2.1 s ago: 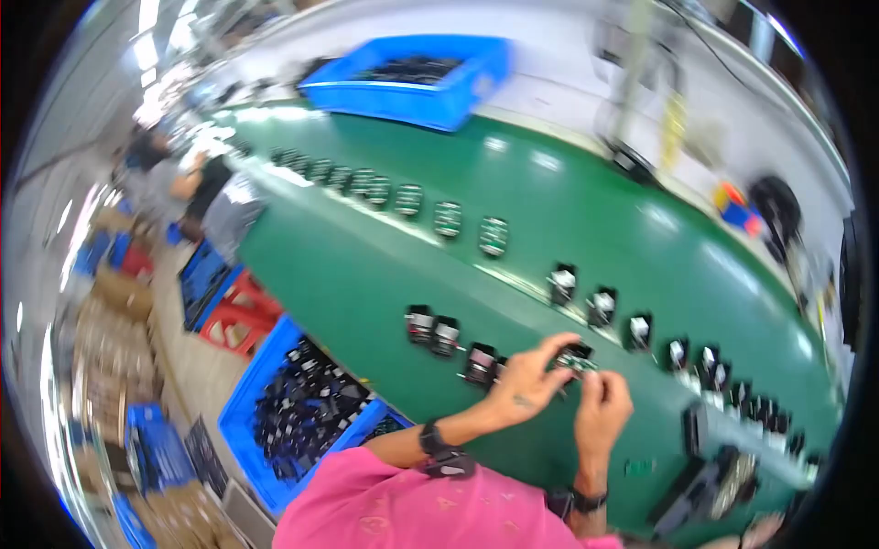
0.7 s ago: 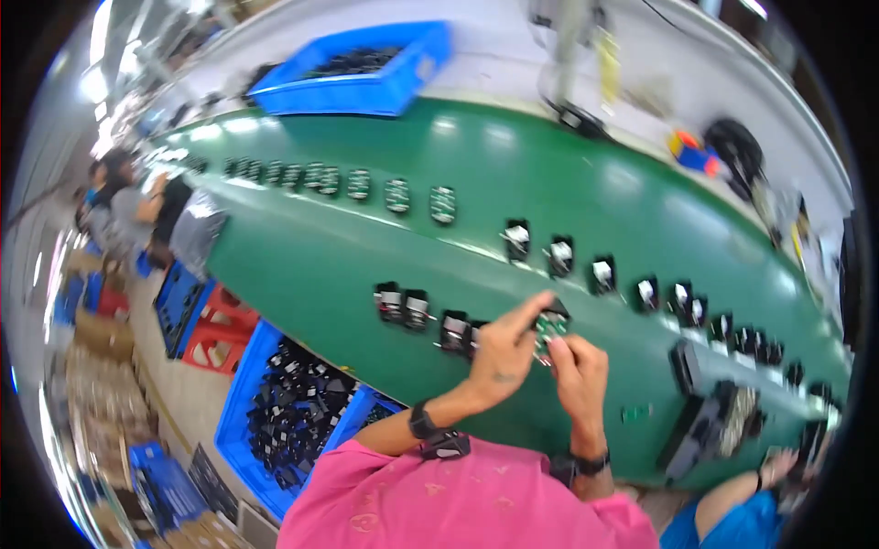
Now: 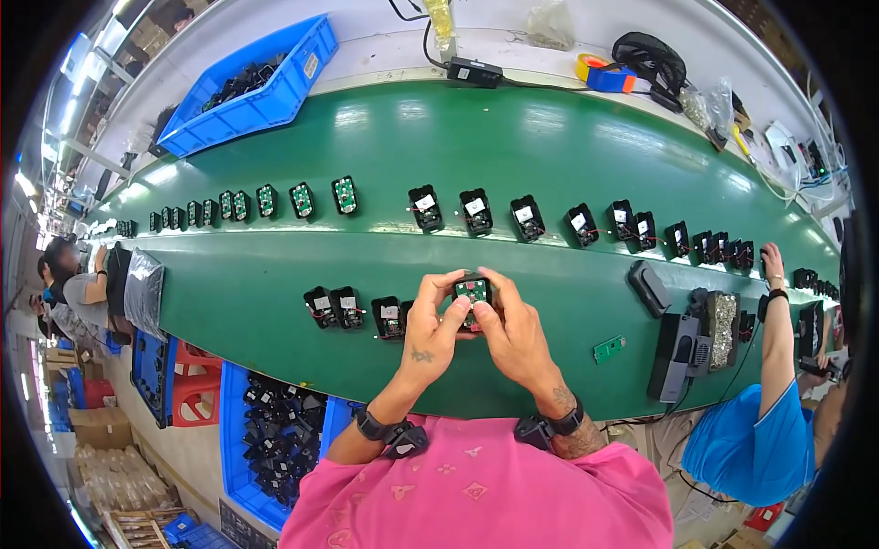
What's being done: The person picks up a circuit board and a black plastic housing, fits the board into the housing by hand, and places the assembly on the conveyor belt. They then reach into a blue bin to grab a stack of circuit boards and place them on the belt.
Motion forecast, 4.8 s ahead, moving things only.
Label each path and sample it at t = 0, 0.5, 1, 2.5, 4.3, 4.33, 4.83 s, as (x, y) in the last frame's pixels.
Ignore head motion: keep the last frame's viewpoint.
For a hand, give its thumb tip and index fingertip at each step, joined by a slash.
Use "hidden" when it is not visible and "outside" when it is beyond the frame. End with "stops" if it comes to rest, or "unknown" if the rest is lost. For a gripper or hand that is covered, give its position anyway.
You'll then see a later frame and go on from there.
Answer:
black plastic housing: (472, 298) (473, 297) (472, 299) (378, 197) stops
green circuit board: (472, 295) (473, 296) (472, 299) (378, 195) stops
black plastic housing: (426, 209) (426, 209) (426, 209) (426, 209) (486, 298) (487, 296) (498, 295)
green circuit board: (608, 349) (608, 349) (608, 349) (619, 354) (496, 306) stops
left hand: (464, 299)/(462, 275) (463, 292)/(462, 274) (459, 295)/(461, 275) (367, 188)/(365, 181) (491, 338)/(473, 281) (492, 336)/(475, 278) (492, 317)/(491, 272)
right hand: (482, 304)/(485, 278) (482, 305)/(479, 267) (478, 305)/(477, 271) (605, 360)/(641, 336) (509, 295)/(506, 300) (510, 294)/(507, 299) (513, 299)/(515, 284)

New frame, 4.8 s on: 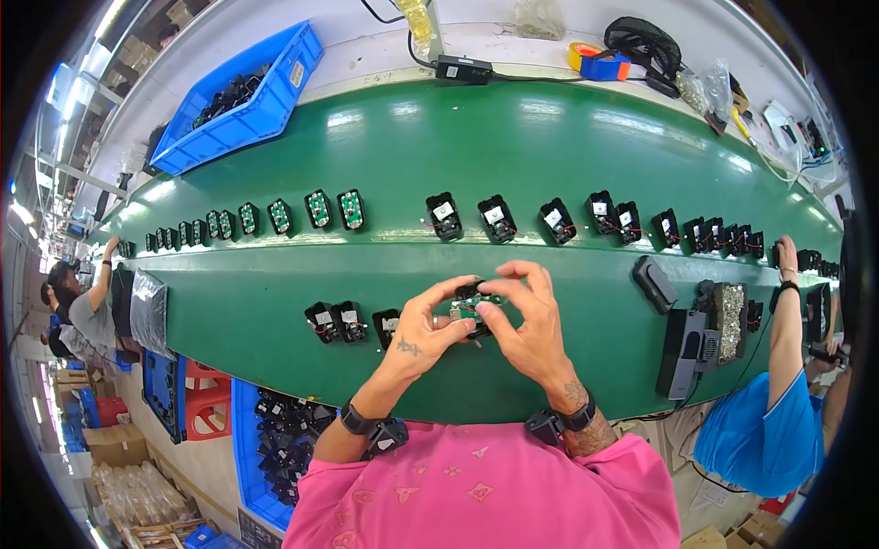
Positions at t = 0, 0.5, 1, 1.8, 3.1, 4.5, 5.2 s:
black plastic housing: (471, 302) (478, 300) (476, 286) (487, 293) (490, 312) (498, 300) (395, 195)
green circuit board: (470, 310) (475, 307) (483, 301) (489, 313) (513, 315) (501, 321) (393, 192)
left hand: (470, 323)/(469, 276) (482, 321)/(475, 273) (475, 311)/(459, 262) (474, 319)/(484, 274) (495, 326)/(501, 277) (487, 312)/(488, 287) (369, 344)/(363, 335)
right hand: (489, 304)/(490, 288) (492, 309)/(495, 302) (493, 312)/(497, 313) (501, 323)/(503, 322) (523, 312)/(524, 325) (500, 311)/(501, 273) (399, 185)/(399, 171)

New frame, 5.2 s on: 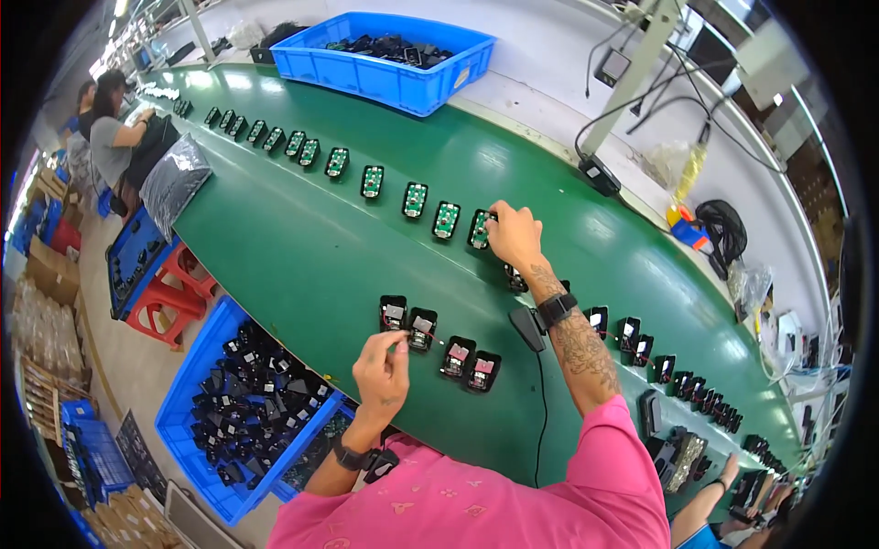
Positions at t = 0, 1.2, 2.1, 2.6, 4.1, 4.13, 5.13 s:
black plastic housing: (445, 222) (454, 215) (423, 209) stops
green circuit board: (446, 220) (457, 209) (423, 206) stops
black plastic housing: (481, 231) (472, 236) (469, 221) (454, 218) stops
green circuit board: (482, 228) (473, 235) (469, 218) (456, 214) stops
stack of green circuit boards: hidden hidden hidden hidden (353, 458) (353, 458) (342, 476)
left hand: (402, 344)/(401, 333) (390, 356)/(391, 352) (389, 350)/(391, 345) (374, 423)/(372, 421) (353, 472)/(343, 459) (353, 472)/(343, 459) (351, 483)/(334, 462)
right hand: (489, 226)/(494, 214) (463, 229)/(452, 199) (467, 241)/(483, 213) (426, 323)/(419, 293) (363, 460)/(352, 443) (363, 460)/(352, 443) (355, 475)/(357, 468)

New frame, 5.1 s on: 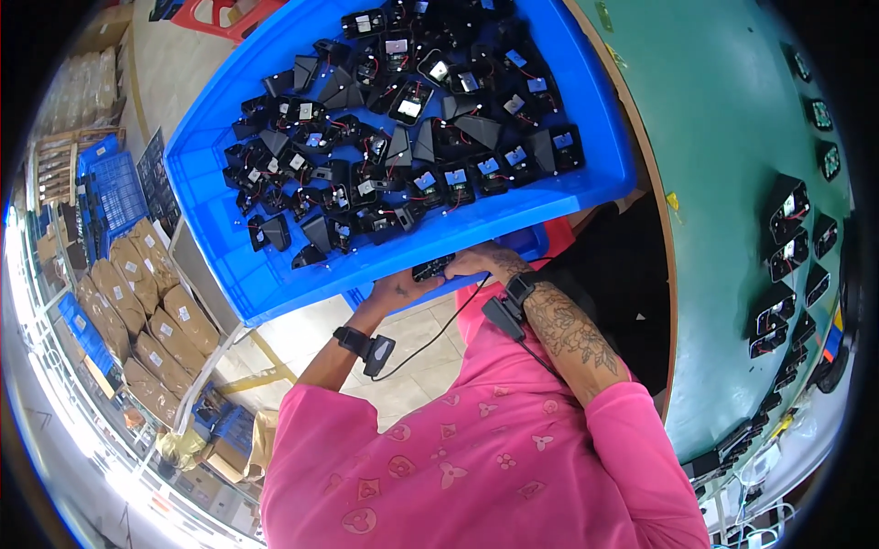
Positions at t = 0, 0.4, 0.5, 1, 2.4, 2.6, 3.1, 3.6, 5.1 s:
stack of green circuit boards: (431, 269) (433, 272) (434, 272) (421, 273) (434, 266) (457, 273) (739, 419) (727, 410) (729, 405)
left hand: (443, 288)/(430, 244) (450, 300)/(441, 247) (448, 302)/(438, 247) (427, 295)/(418, 256) (434, 283)/(428, 252) (452, 294)/(449, 261) (702, 411)/(754, 423) (695, 408)/(733, 421) (407, 237)/(397, 234)
right hand: (452, 277)/(454, 262) (450, 284)/(447, 259) (445, 286)/(447, 256) (439, 300)/(431, 261) (458, 262)/(448, 256) (483, 270)/(475, 265) (729, 429)/(759, 420) (699, 430)/(729, 423) (459, 220)/(467, 205)

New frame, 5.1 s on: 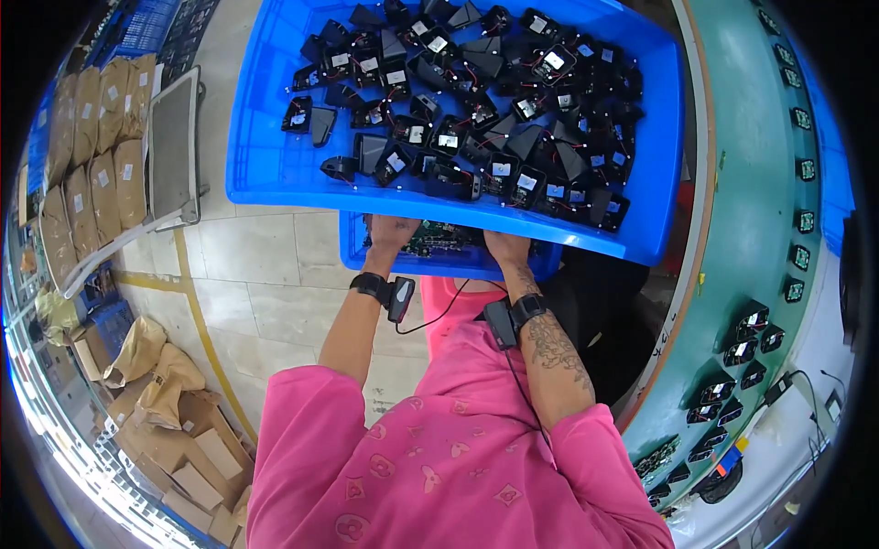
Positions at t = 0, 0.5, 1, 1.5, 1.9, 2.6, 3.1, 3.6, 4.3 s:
stack of green circuit boards: (439, 239) (439, 239) (439, 239) (439, 239) (422, 240) (461, 244) (453, 244) (434, 243) (439, 243)
left hand: (421, 210)/(412, 203) (414, 217)/(408, 207) (421, 224)/(414, 214) (413, 244)/(399, 215) (408, 209)/(403, 202) (427, 223)/(417, 205) (402, 218)/(403, 207) (401, 216)/(398, 205) (388, 203)/(384, 204)
right hand: (479, 221)/(488, 213) (484, 232)/(499, 216) (456, 237)/(461, 226) (481, 248)/(489, 233) (443, 221)/(465, 208) (489, 219)/(495, 217) (484, 210)/(497, 207) (455, 236)/(473, 218) (462, 245)/(463, 207)

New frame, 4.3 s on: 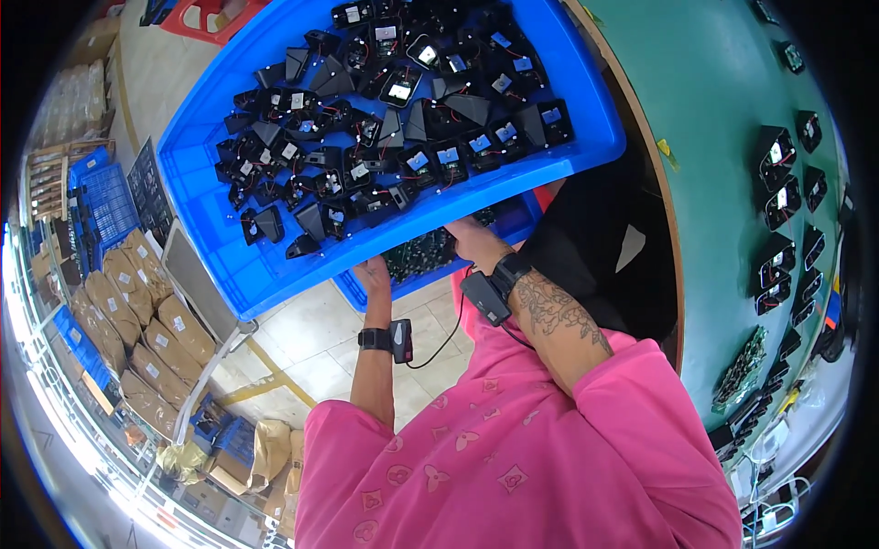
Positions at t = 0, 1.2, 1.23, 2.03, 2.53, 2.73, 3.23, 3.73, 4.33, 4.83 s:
stack of green circuit boards: (418, 255) (412, 265) (409, 268) (411, 280) (425, 275) (434, 274) (466, 275) (732, 352) (765, 353) (777, 337)
left hand: (370, 241)/(371, 241) (405, 231)/(403, 225) (404, 234)/(401, 227) (432, 241)/(420, 211) (453, 242)/(439, 208) (469, 245)/(456, 205) (515, 258)/(504, 199) (734, 358)/(782, 296) (787, 352)/(799, 317) (811, 384)/(833, 345)
right hand: (449, 239)/(426, 206) (410, 245)/(409, 234) (410, 238)/(405, 234) (438, 228)/(407, 233) (464, 228)/(420, 228) (482, 229)/(431, 224) (523, 241)/(459, 226) (751, 362)/(751, 332) (765, 372)/(775, 348) (764, 381)/(768, 361)

